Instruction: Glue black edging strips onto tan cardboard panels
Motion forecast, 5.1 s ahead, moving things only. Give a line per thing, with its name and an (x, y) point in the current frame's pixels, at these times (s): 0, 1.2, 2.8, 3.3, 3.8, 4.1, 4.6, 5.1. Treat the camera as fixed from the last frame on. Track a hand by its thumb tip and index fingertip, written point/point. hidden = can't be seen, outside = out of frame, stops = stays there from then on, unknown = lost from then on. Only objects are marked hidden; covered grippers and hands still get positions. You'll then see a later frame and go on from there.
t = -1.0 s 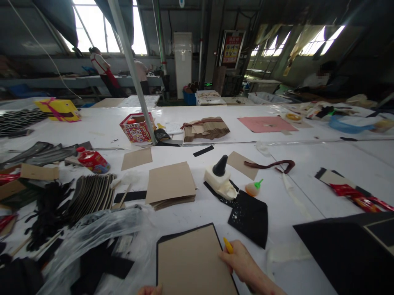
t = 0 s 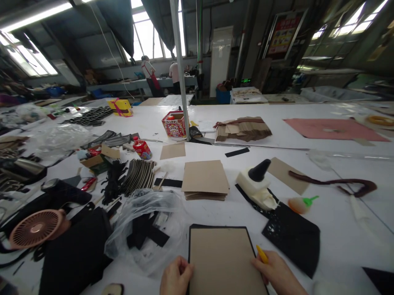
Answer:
yellow-handled glue brush: (263, 256) (260, 227) hidden (253, 294) (265, 244) (255, 260) (260, 240) (252, 233)
black edging strip: hidden hidden (141, 236) (224, 282) (232, 246) (233, 270) (224, 252) (219, 238)
left hand: (187, 263)/(186, 272) (233, 290)/(224, 247) (154, 242)/(161, 238) unknown
right hand: (251, 257)/(257, 270) (246, 227)/(252, 236) unknown

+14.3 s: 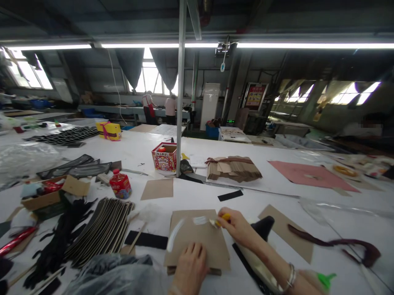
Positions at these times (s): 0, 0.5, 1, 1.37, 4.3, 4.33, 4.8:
yellow-handled glue brush: (224, 219) (275, 266) outside outside outside stops
tan cardboard panel: (197, 238) (198, 238) (199, 239) (196, 206) outside outside outside
left hand: (207, 273)/(207, 253) (205, 270)/(205, 261) (202, 265)/(207, 264) (188, 225)/(187, 220) unknown
right hand: (219, 218)/(222, 223) (278, 254)/(275, 260) outside outside outside outside outside

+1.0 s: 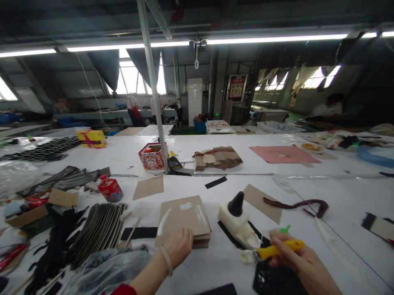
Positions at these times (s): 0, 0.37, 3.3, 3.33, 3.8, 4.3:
yellow-handled glue brush: (272, 250) (265, 250) outside outside outside outside
tan cardboard panel: (183, 220) (174, 192) outside outside outside outside
left hand: (185, 238)/(190, 238) (166, 207)/(166, 204) unknown
right hand: (274, 238)/(270, 241) (252, 247)/(266, 266) outside outside outside outside

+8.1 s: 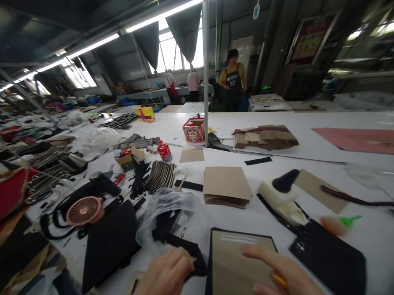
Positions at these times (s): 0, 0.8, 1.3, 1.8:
yellow-handled glue brush: hidden (298, 261) (284, 246) (281, 244)
black edging strip: (182, 244) (249, 260) (244, 244) (243, 241)
black edging strip: (199, 264) (182, 244) stops
left hand: (189, 270)/(194, 280) (226, 249)/(218, 256) (222, 233)/(213, 242) (220, 231)/(213, 241)

